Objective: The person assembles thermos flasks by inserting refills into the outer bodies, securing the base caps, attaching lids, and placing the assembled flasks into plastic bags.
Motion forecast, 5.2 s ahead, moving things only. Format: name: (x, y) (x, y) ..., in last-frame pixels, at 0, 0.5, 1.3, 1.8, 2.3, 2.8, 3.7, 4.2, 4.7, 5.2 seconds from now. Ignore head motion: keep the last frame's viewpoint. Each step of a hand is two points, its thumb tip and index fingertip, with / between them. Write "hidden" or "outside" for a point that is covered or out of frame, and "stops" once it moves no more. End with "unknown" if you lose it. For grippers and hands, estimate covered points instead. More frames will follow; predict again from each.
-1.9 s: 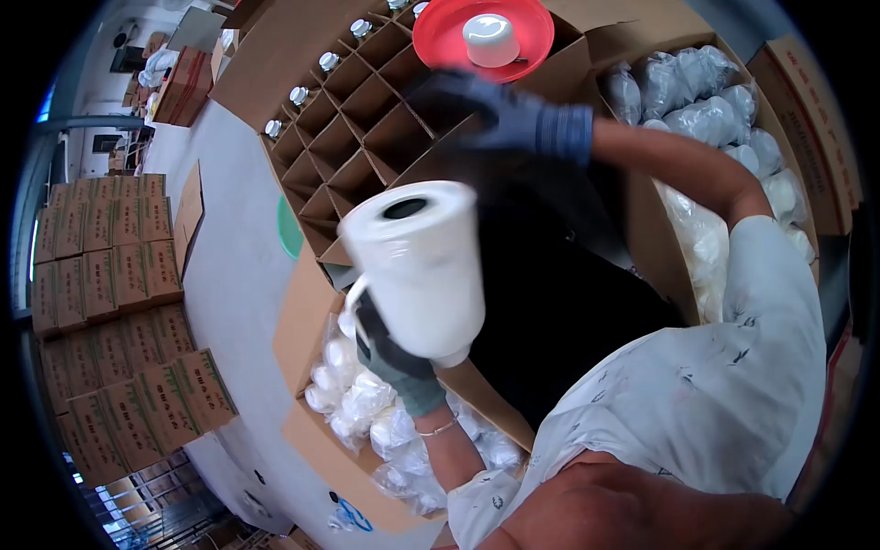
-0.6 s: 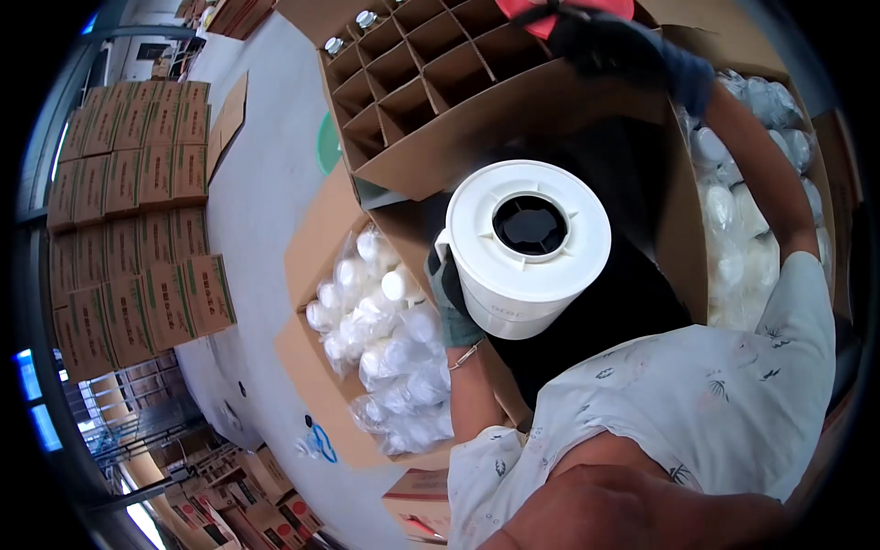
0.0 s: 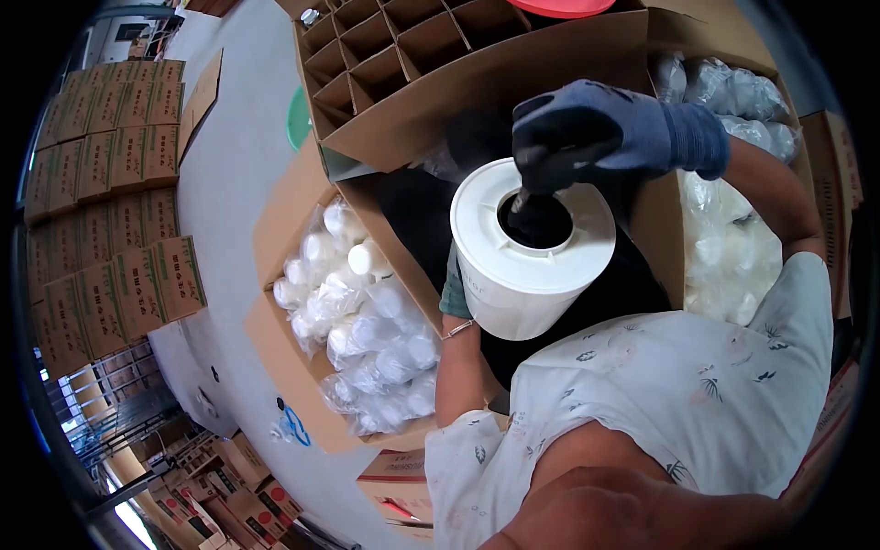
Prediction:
white thermos flask with handle: (531, 256) (506, 202) (390, 230) (369, 168) (379, 207) (523, 265) (535, 276) stops
white cup lid: hidden hidden outside (457, 137) (470, 115) (478, 209) (491, 206) stops
two-pronged metal wrench: (523, 197) (533, 100) (561, 16) outside stops
clear plastic bag: (334, 297) (334, 297) (334, 297) (334, 297) (334, 297) (334, 297) (334, 297) (279, 278) (324, 131) (369, 104)
left hand: (461, 241)/(473, 228) (417, 222)/(412, 200) (387, 269)/(379, 251) (406, 224)/(401, 201) (397, 248)/(379, 236) (466, 310)/(466, 296) (366, 292)/(348, 283) (278, 292)/(272, 283) (314, 211)/(268, 175) (384, 151)/(372, 136)
right hand: (558, 177)/(528, 160) (531, 131)/(519, 133) outside (495, 142)/(416, 107) (446, 84)/(412, 112) (450, 209)/(415, 190) (478, 62)/(452, 35) (303, 161)/(281, 147) (305, 55)/(309, 66) (443, 69)/(425, 50)

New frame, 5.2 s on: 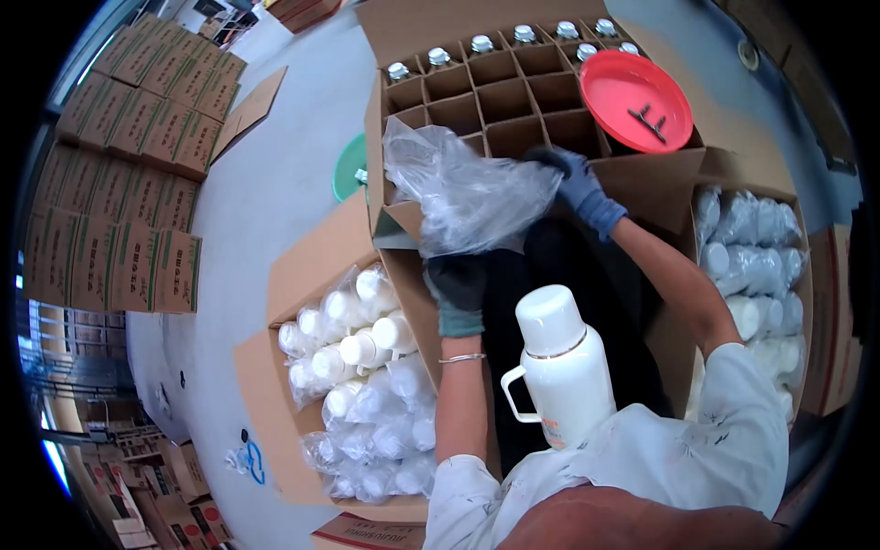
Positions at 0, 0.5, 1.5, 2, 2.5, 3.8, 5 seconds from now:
white thermos flask with handle: (568, 385) (568, 385) (309, 433) (316, 419) (310, 384) stops
white cup lid: (549, 319) (549, 319) (304, 484) (299, 426) (300, 386) stops
clear plastic bag: (465, 192) (530, 302) (308, 439) (313, 422) (307, 387) stops
white thermos flask with handle: (363, 348) (363, 348) (363, 348) (363, 348) (366, 347) (466, 266) (553, 368)
white cup lid: (353, 351) (353, 351) (353, 351) (353, 351) (354, 349) (624, 96) (632, 115)
round white base cap with black plug: hidden hidden hidden hidden hidden (544, 206) (539, 324)
left hand: (465, 243)/(455, 224) (508, 402)/(497, 375) (371, 455)/(363, 451) (337, 427)/(333, 429) (384, 358)/(386, 360) (475, 358)/(459, 336) (490, 344)/(500, 316)
right hand: (535, 178)/(523, 154) (614, 352)/(610, 335) (400, 531)/(344, 523) (365, 474)/(331, 476) (457, 396)/(438, 393) (615, 112)/(619, 79) (581, 349)/(567, 329)

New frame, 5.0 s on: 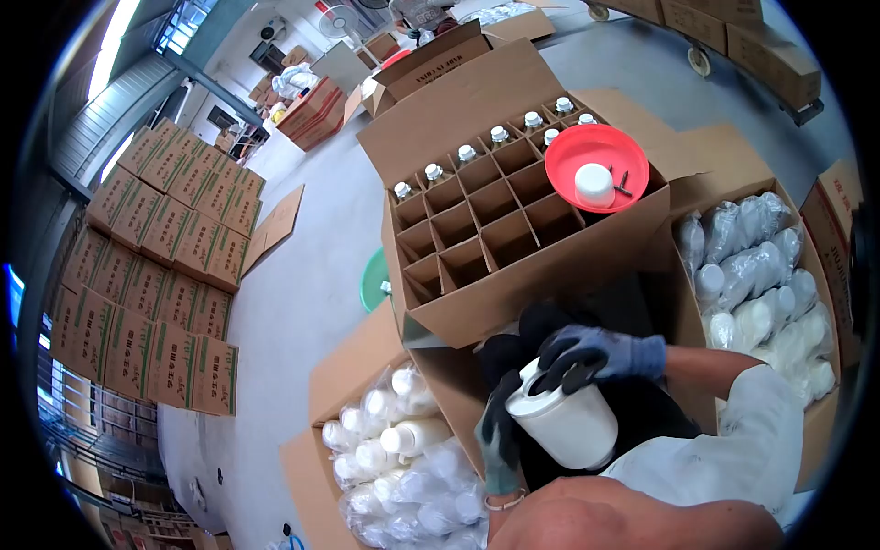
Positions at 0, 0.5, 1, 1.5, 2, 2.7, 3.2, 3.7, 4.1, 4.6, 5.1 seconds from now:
white thermos flask with handle: (567, 419) (575, 421) (573, 408) (573, 408) (573, 408) (573, 408) (573, 408) (573, 408) (573, 408) (550, 468) (504, 431)
round white base cap with black plug: (545, 384) (523, 379) (465, 293) (492, 273) (492, 282) (517, 207) stops
silver glass refill with white stopper: (499, 137) (499, 137) (499, 137) (499, 137) (499, 137) (493, 139) (510, 139) (464, 180) (475, 325) (609, 436) (503, 400)
left hand: (500, 404)/(507, 382) (481, 393)/(493, 365) (453, 323)/(463, 302) (513, 301)/(501, 271) (531, 287)/(510, 262) (522, 281)/(513, 257) (521, 282)/(511, 257) (463, 273)/(443, 253) (426, 336)/(423, 313) (510, 472)/(486, 455) (508, 452)/(494, 434)
right hand: (571, 391)/(556, 377) (535, 383)/(510, 348) (486, 310)/(464, 286) (498, 262)/(479, 259) (486, 267)/(469, 251) (466, 144)/(462, 131) (499, 146)/(489, 129) (481, 152)/(467, 128) (542, 339)/(522, 298) (601, 460)/(585, 405) (539, 444)/(478, 384)

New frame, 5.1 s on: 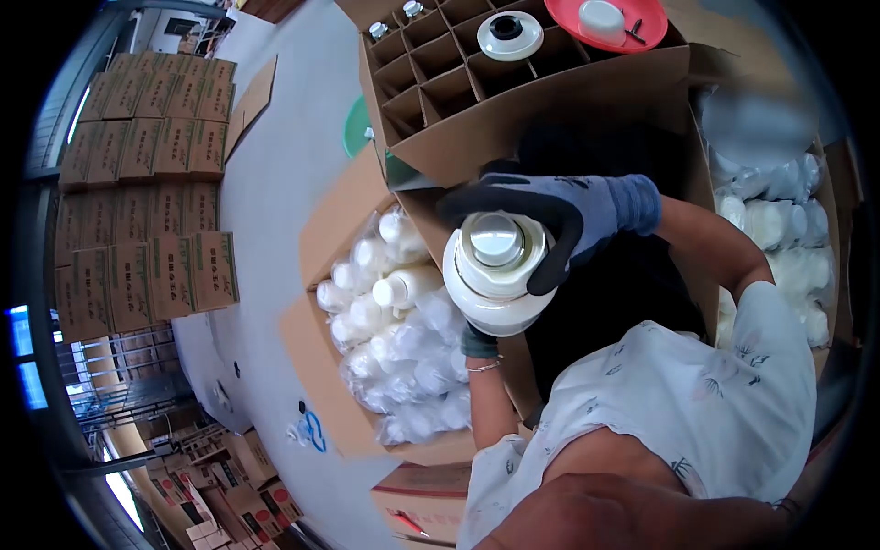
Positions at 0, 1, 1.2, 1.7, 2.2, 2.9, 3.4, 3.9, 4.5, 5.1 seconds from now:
white thermos flask with handle: (498, 279) (507, 216) (504, 208) (493, 209) (494, 256) (561, 267) (561, 261) (561, 261) (561, 261) (578, 284)
round white base cap with black plug: (510, 36) (510, 36) (510, 36) (510, 36) (510, 36) (510, 36) (465, 54) (448, 129) (492, 164) (557, 263)
silver glass refill with white stopper: (495, 242) (480, 172) (485, 159) (481, 154) (484, 227) (551, 249) stops
left hand: (502, 304)/(487, 283) (523, 244)/(514, 238) (520, 235)/(512, 230) (523, 255)/(518, 251) (520, 262)/(519, 259) (543, 255)/(524, 243) (486, 160)/(462, 134) (437, 143)/(447, 112) (504, 202)/(484, 166) (565, 298)/(556, 244)
right hand: (535, 295)/(456, 212) (438, 188)/(394, 122) (457, 190)/(413, 120) (426, 180)/(404, 103) (413, 213)/(366, 147) (604, 240)/(603, 212) (476, 65)/(452, 44) (496, 119)/(465, 94) (522, 155)/(510, 147) (527, 244)/(509, 228)

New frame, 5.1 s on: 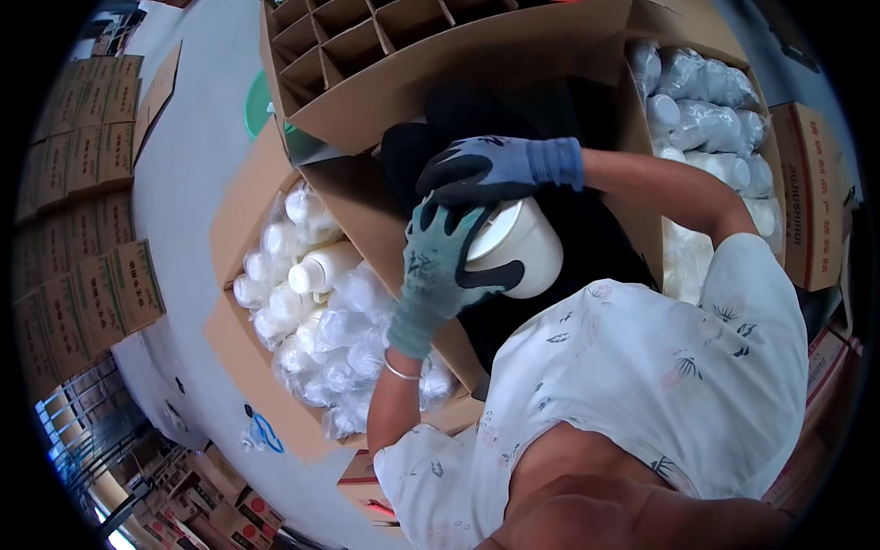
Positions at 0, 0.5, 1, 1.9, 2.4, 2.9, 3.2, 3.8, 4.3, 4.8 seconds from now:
white thermos flask with handle: (517, 249) (509, 238) (509, 238) (509, 238) (509, 238) (509, 238) (509, 238) (516, 249) (574, 265) (553, 264)
round white base cap with black plug: (490, 227) (461, 199) (388, 164) (436, 113) (394, 113) (398, 107) (458, 180) (494, 227) (625, 244) (589, 220)
left hand: (504, 267)/(488, 205) (466, 239)/(432, 173) (442, 202)/(335, 176) (481, 167)/(406, 86) (446, 166)/(392, 135) (487, 154)/(402, 97) (480, 236)/(464, 174) (490, 276)/(474, 209) (516, 268)/(507, 247) (488, 249)/(493, 235)
right hand: (452, 209)/(429, 193) (434, 140)/(409, 109) (413, 172)/(339, 166) (441, 74)/(409, 73) (411, 140)/(383, 44) (417, 161)/(380, 73) (503, 112)/(483, 88) (447, 213)/(431, 203) (618, 210)/(590, 185) (591, 248)/(543, 181)

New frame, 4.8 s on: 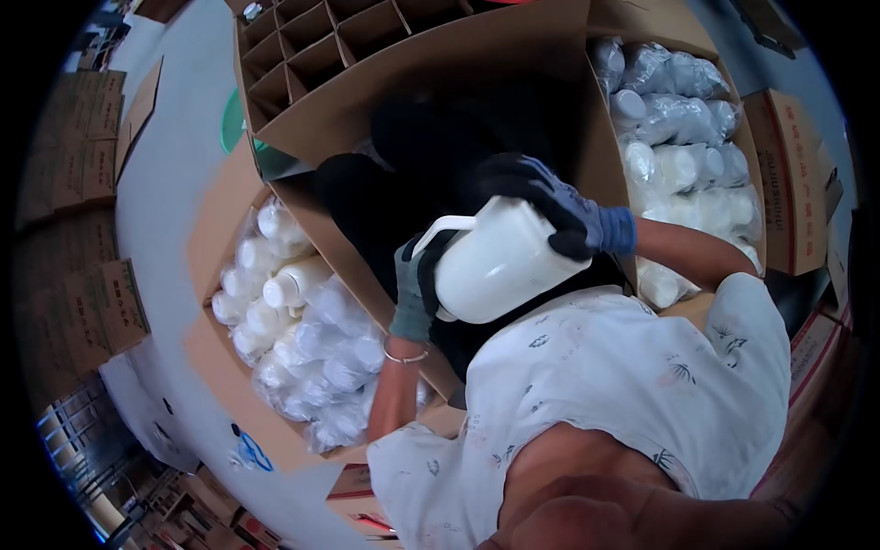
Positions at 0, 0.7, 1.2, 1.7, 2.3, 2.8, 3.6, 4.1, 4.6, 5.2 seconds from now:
white thermos flask with handle: (506, 261) (513, 174) (506, 158) (504, 196) (457, 207) (463, 147) (423, 156) (327, 174) (297, 101) (257, 96)
white cup lid: outside outside outside outside outside outside outside outside (426, 49) (440, 70)
round white base cap with black plug: (539, 213) (563, 135) (559, 118) (572, 142) (495, 126) (517, 108) (464, 90) (321, 142) (228, 88) (145, 129)
left hand: (444, 252)/(449, 237) (433, 195)/(436, 157) (433, 170)/(438, 138) (413, 180)/(413, 157) (383, 170)/(396, 154) (409, 184)/(427, 149) (336, 168)/(335, 150) (285, 219)/(281, 200) (347, 152)/(334, 127) (375, 138)/(358, 104)
right hand: (538, 240)/(488, 177) (543, 109)/(504, 93) (541, 105)/(498, 86) (574, 193)/(474, 86) (533, 219)/(427, 107) (497, 70)/(448, 80) (463, 115)/(409, 53) outside (462, 76)/(421, 13) (422, 129)/(434, 30)

